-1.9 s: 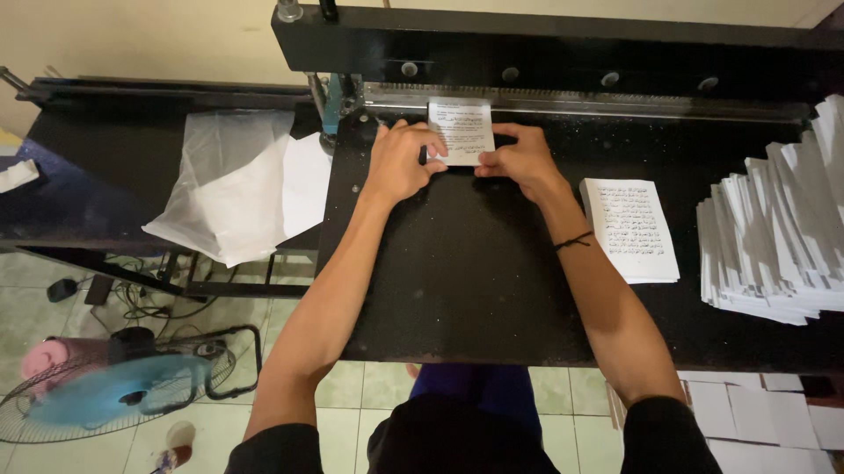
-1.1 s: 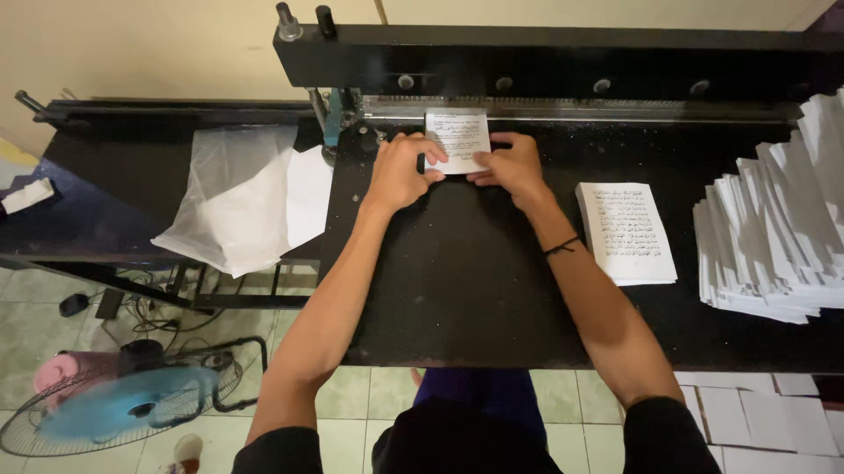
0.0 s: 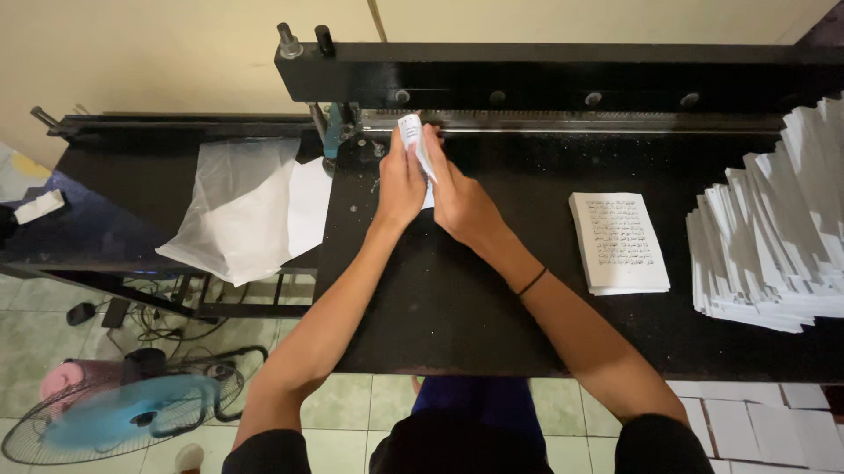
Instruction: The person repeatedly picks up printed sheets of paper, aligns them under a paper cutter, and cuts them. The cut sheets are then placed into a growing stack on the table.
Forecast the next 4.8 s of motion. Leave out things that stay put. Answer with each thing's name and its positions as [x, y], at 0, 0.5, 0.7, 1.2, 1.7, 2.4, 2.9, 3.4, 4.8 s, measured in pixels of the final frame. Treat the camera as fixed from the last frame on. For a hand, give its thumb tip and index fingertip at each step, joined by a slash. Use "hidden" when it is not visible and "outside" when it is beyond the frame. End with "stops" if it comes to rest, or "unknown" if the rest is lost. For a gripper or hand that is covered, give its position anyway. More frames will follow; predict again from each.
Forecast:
bundle of printed white sheets: [418, 158] [541, 167] outside outside outside stops
bundle of printed white sheets: [620, 241] [620, 241] [620, 241] [620, 241] [620, 241] [615, 240] [617, 238] [523, 201] [458, 172]
left hand: [415, 150]/[417, 120] [433, 151]/[436, 113] [458, 171]/[462, 134] [468, 179]/[468, 150] [470, 183]/[470, 154] [474, 184]/[476, 161] [477, 186]/[476, 163] [508, 212]/[499, 167] [453, 191]/[439, 165]
right hand: [436, 173]/[429, 122] [537, 172]/[545, 147] outside outside unknown

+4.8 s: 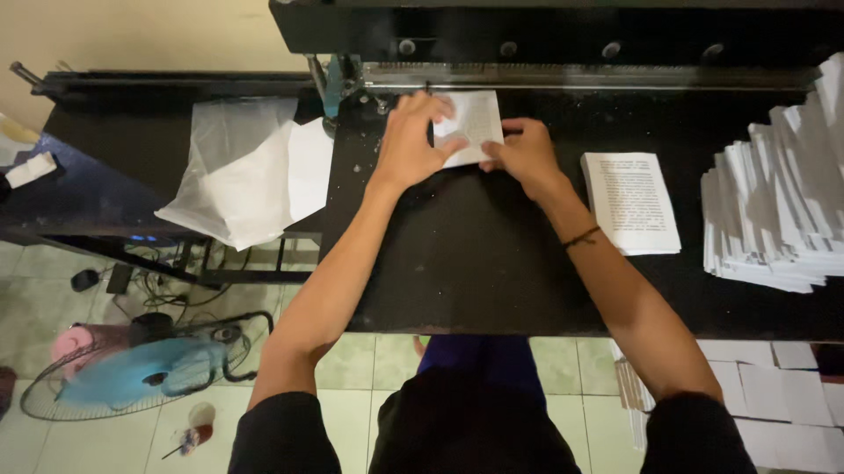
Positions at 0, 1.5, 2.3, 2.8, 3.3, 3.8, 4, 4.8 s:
bundle of printed white sheets: [467, 128] [459, 104] [457, 109] [440, 114] [789, 54] outside outside hidden
left hand: [462, 147]/[448, 119] [445, 146]/[443, 132] [443, 106]/[395, 67] [425, 99]/[430, 77] [460, 109]/[468, 87] [487, 133]/[490, 115] stops
right hand: [483, 142]/[502, 124] [475, 119]/[490, 103] [471, 139]/[468, 112] [442, 127]/[451, 82] [797, 106]/[840, 57] outside [745, 179]/[739, 181] [655, 201]/[679, 200]

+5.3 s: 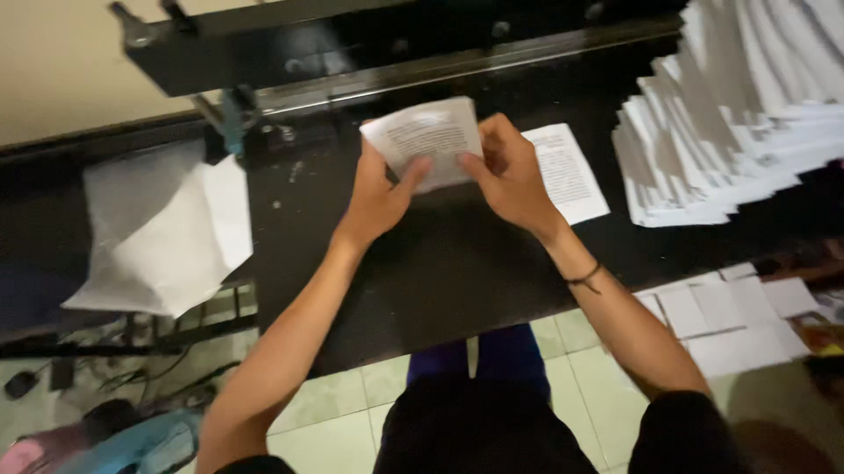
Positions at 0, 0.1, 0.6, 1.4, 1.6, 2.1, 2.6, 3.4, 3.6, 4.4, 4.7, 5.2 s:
bundle of printed white sheets: [426, 145] [413, 136] [392, 126] [369, 118] [367, 120] [366, 118] [364, 119] [374, 140] [368, 138] [342, 122] [366, 125] [355, 123]
left hand: [424, 162]/[397, 118] [404, 147]/[385, 122] [387, 150]/[371, 119] [367, 162]/[364, 151] [366, 161]/[364, 149] [367, 161]/[363, 149] [364, 161]/[360, 147] [372, 143]/[319, 97] [356, 124]/[337, 105] [334, 122]/[326, 89] [347, 123]/[340, 88] [335, 120]/[330, 96]
right hand: [448, 154]/[463, 146] [426, 146]/[431, 123] [411, 150]/[414, 126] [391, 123]/[402, 106] [391, 123]/[402, 105] [386, 125]/[401, 104] [390, 135]/[399, 104] [395, 166]/[388, 137] [379, 165]/[370, 136] [354, 138]/[348, 89] [361, 126]/[361, 97] [357, 128]/[353, 107]

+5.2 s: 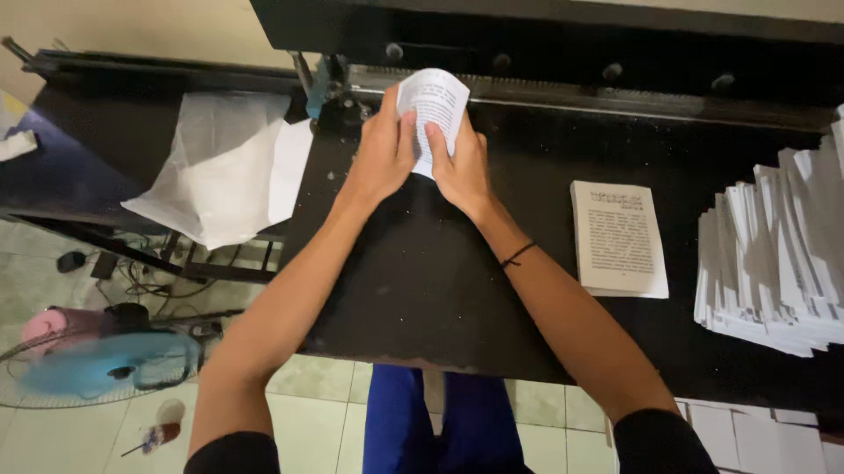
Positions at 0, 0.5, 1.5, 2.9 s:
bundle of printed white sheets: [431, 120] [428, 122] [433, 114] outside
left hand: [412, 111]/[416, 86] [404, 103]/[413, 87] [417, 108]/[417, 89] [440, 136]/[437, 109]
right hand: [431, 126]/[435, 105] [428, 119]/[438, 121] [429, 109]/[434, 115] outside

